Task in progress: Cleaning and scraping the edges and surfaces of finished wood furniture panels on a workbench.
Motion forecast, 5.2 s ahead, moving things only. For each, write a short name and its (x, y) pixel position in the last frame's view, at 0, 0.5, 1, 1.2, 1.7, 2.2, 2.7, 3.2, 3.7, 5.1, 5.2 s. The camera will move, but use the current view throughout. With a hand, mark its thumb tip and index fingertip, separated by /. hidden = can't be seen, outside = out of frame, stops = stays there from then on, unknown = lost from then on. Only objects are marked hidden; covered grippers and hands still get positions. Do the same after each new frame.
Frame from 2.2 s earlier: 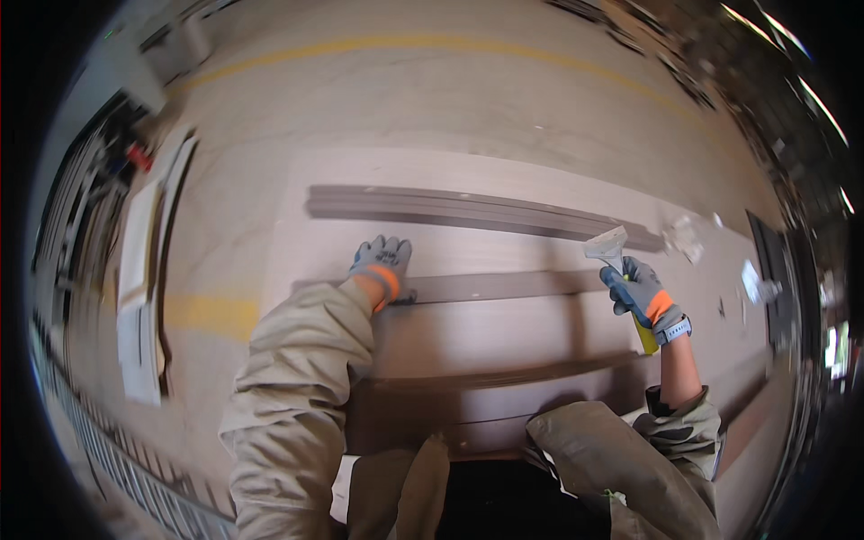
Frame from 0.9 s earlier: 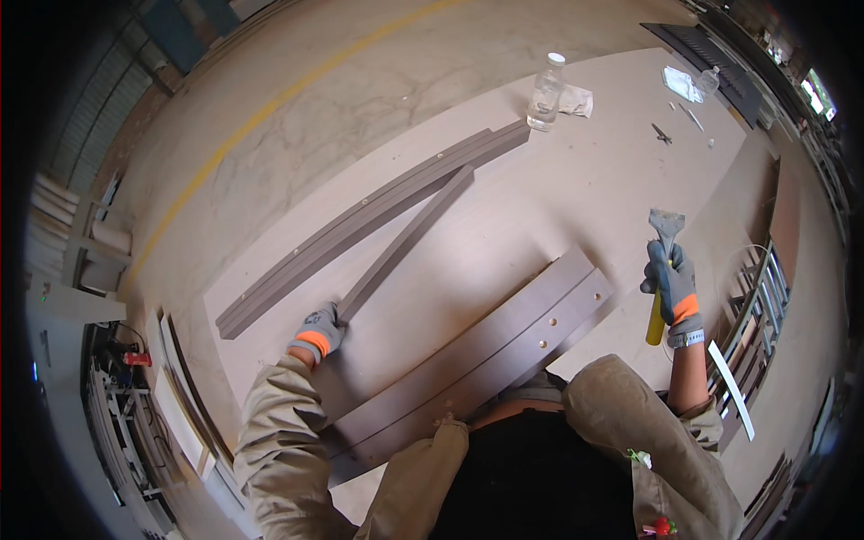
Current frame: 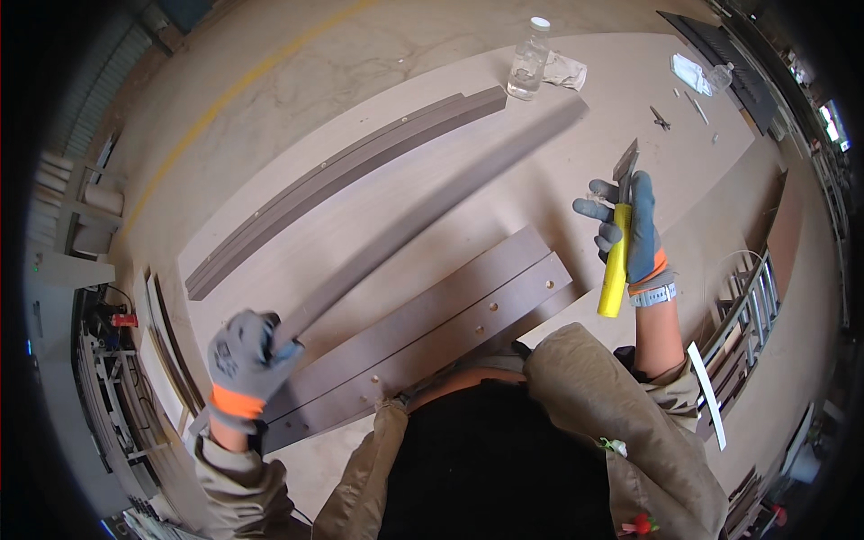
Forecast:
yellow-handled metal scraper: (620, 229) (599, 248) (593, 242) (583, 230) (591, 227) (584, 217) (596, 227) (582, 161) (587, 172) (541, 153) (540, 152)
long brown wood strip with label: (398, 236) (391, 335) (403, 341) (398, 336) (357, 346) (353, 336) (375, 340) (399, 340) stops
long brown wood strip with label: (337, 182) (337, 182) (337, 182) (337, 182) (337, 182) (337, 182) (337, 182) (345, 190) (353, 189) (372, 272) (373, 274)
left hand: (292, 344)/(273, 327) (303, 403)/(303, 398) (328, 403)/(320, 391) (339, 402)/(309, 372) (353, 385)/(320, 350) (342, 373)/(311, 338) (340, 376)/(313, 343) (354, 219)/(324, 187) (345, 208)/(326, 183) (326, 301)/(289, 274) (327, 303)/(291, 277)
right hand: (640, 180)/(598, 192) (594, 199)/(570, 223) (567, 216)/(561, 227) (559, 215)/(555, 218) (565, 207)/(564, 211) (557, 202)/(556, 199) (569, 215)/(564, 211) (555, 137)/(554, 144) (566, 149)/(563, 161) (511, 159)/(535, 162) (509, 158)/(530, 161)

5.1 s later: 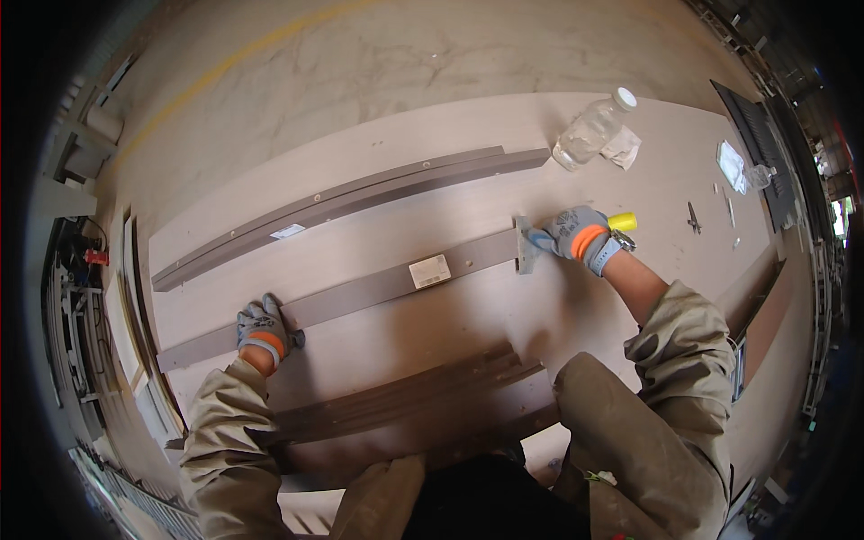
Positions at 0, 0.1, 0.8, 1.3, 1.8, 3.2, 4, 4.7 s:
yellow-handled metal scraper: (567, 235) (567, 234) (568, 232) (568, 229) (556, 234) (487, 250) (544, 239) (573, 233)
right hand: (534, 235)/(556, 239) (532, 234)/(552, 238) (534, 234)/(555, 235) (534, 234)/(557, 236) (522, 241)/(545, 240) (455, 264)/(476, 257) (505, 244)/(526, 243) (538, 237)/(559, 237)

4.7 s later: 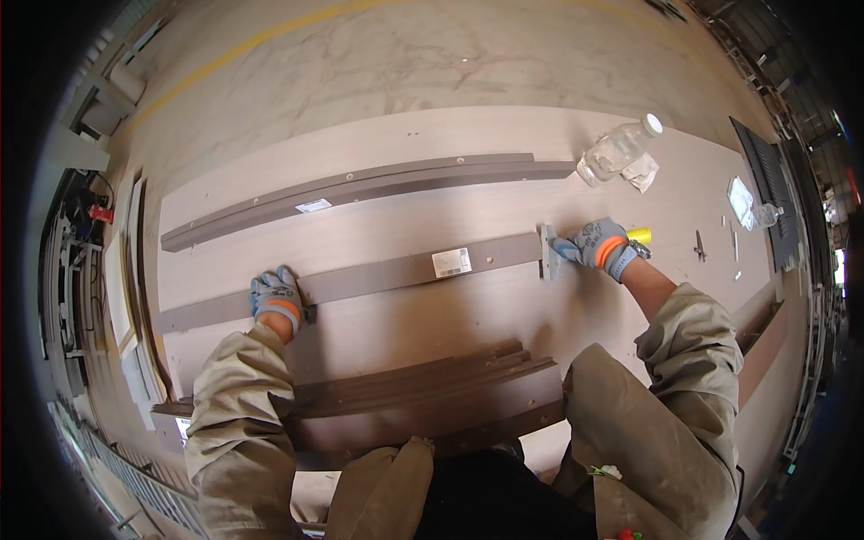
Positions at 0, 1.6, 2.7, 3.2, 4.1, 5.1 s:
yellow-handled metal scraper: (589, 246) (523, 254) (469, 259) (422, 267) (395, 273) (325, 282)
long brown wood strip with label: (363, 279) (354, 281) (359, 278) (330, 287) (350, 276) (293, 290)
left hand: (299, 308)/(279, 267) (300, 298)/(283, 274) (303, 302)/(290, 276) (256, 280)/(250, 269) (211, 293)/(213, 287) (183, 310)/(188, 312)
right hand: (556, 245)/(574, 248) (488, 259)/(507, 254) (425, 270)/(447, 261) (396, 280)/(391, 273) (364, 278)/(378, 274) (286, 287)/(322, 282)

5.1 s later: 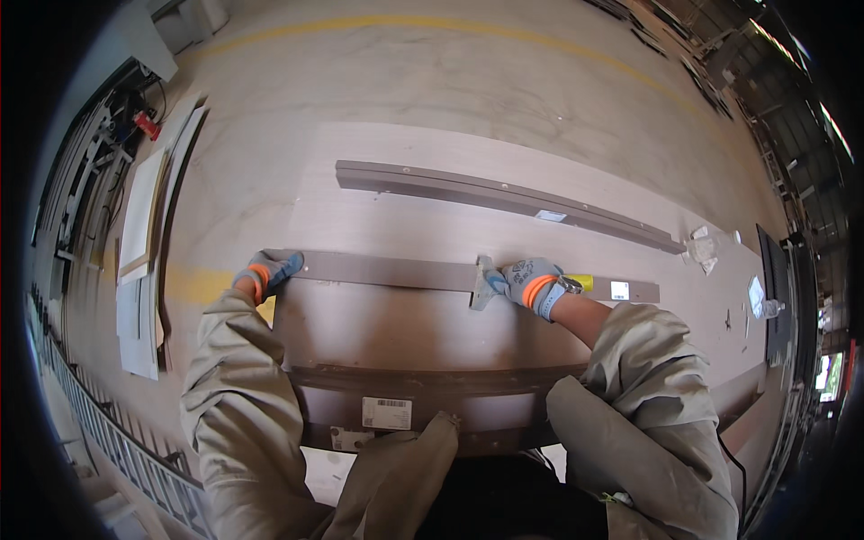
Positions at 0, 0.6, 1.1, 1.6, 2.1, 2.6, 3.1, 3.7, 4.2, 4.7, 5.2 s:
yellow-handled metal scraper: (527, 282) (448, 269) (334, 257) (311, 233) (393, 216) (587, 273) (695, 368) (711, 329) (674, 322) (671, 313) (668, 309)
long brown wood strip with label: (486, 279) (455, 272) (413, 266) (410, 275) (446, 275) (467, 273) (501, 276) (525, 287) (539, 279) (536, 287) (535, 288)
left hand: (302, 258)/(294, 263) (291, 245)/(293, 266) (248, 241)/(272, 262) (238, 239)/(268, 254) (275, 267)/(272, 264) (399, 295)/(400, 255) (485, 296)/(494, 259) (497, 284)/(492, 277) (499, 292)/(498, 255) (488, 299)/(488, 259) (487, 297)/(489, 260)
right hand: (488, 275)/(509, 281) (412, 270)/(428, 266) (301, 256)/(327, 257) (281, 229)/(308, 229) (373, 241)/(394, 233) (554, 273)/(566, 276) (694, 339)/(689, 350) (705, 309)/(701, 317) (662, 323)/(665, 318) (659, 302)/(660, 312) (654, 300)/(658, 309)

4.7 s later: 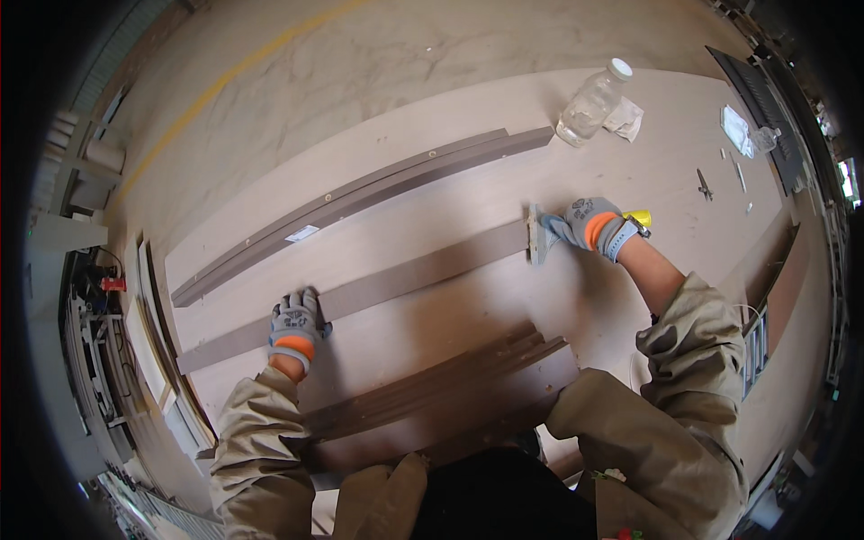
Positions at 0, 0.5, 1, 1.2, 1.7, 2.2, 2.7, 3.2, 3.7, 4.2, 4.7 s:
yellow-handled metal scraper: (582, 225) (575, 223) (513, 236) (469, 246) (426, 264) (319, 298) (231, 337) (204, 342) (231, 313) (200, 351) (181, 364)
long brown wood strip with label: (365, 292) (365, 292) (371, 290) (362, 290) (315, 307) (284, 317) (276, 314) (264, 330) (284, 312) (265, 324) (276, 322)
left hand: (326, 327)/(308, 290) (323, 326)/(307, 291) (327, 323)/(312, 291) (319, 307)/(312, 291) (210, 342)/(210, 343) (188, 366)/(184, 365) (187, 348)/(202, 352) (176, 358)/(196, 360) (181, 357)/(199, 356) (185, 375)/(190, 373) (150, 371)/(156, 364)
right hand: (548, 224)/(568, 229) (539, 223)/(564, 226) (475, 244)/(502, 238) (425, 259)/(453, 249) (379, 276)/(415, 265) (286, 309)/(314, 296) (211, 346)/(229, 334) (186, 353)/(201, 337) (214, 329)/(233, 313) (184, 362)/(199, 349) (167, 374)/(184, 361)

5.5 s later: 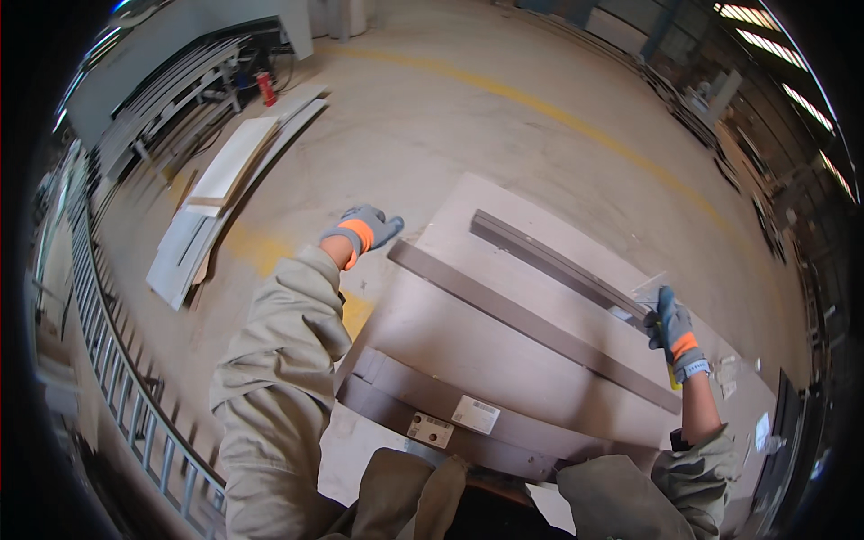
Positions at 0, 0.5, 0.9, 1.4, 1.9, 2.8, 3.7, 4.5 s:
yellow-handled metal scraper: (663, 328) (727, 461) (682, 500) (667, 469) (670, 513) (672, 504) (689, 499) (711, 454)
long brown wood strip with label: (544, 331) (561, 341) (580, 354) (633, 400) (620, 482) (587, 475) (576, 467) (575, 473)
left hand: (398, 223)/(378, 226) (506, 316)/(516, 298) (504, 327)/(515, 312) (524, 393)/(553, 366) (471, 473)/(519, 442) (440, 445)/(476, 420) (504, 462)/(538, 413) (593, 328)/(597, 280)
right hand: (665, 287)/(648, 313) (756, 434)/(726, 445) (702, 481)/(690, 484) (684, 446)/(677, 447) (696, 496)/(687, 494) (683, 480)/(679, 481) (703, 475)/(699, 479) (719, 431)/(713, 433)

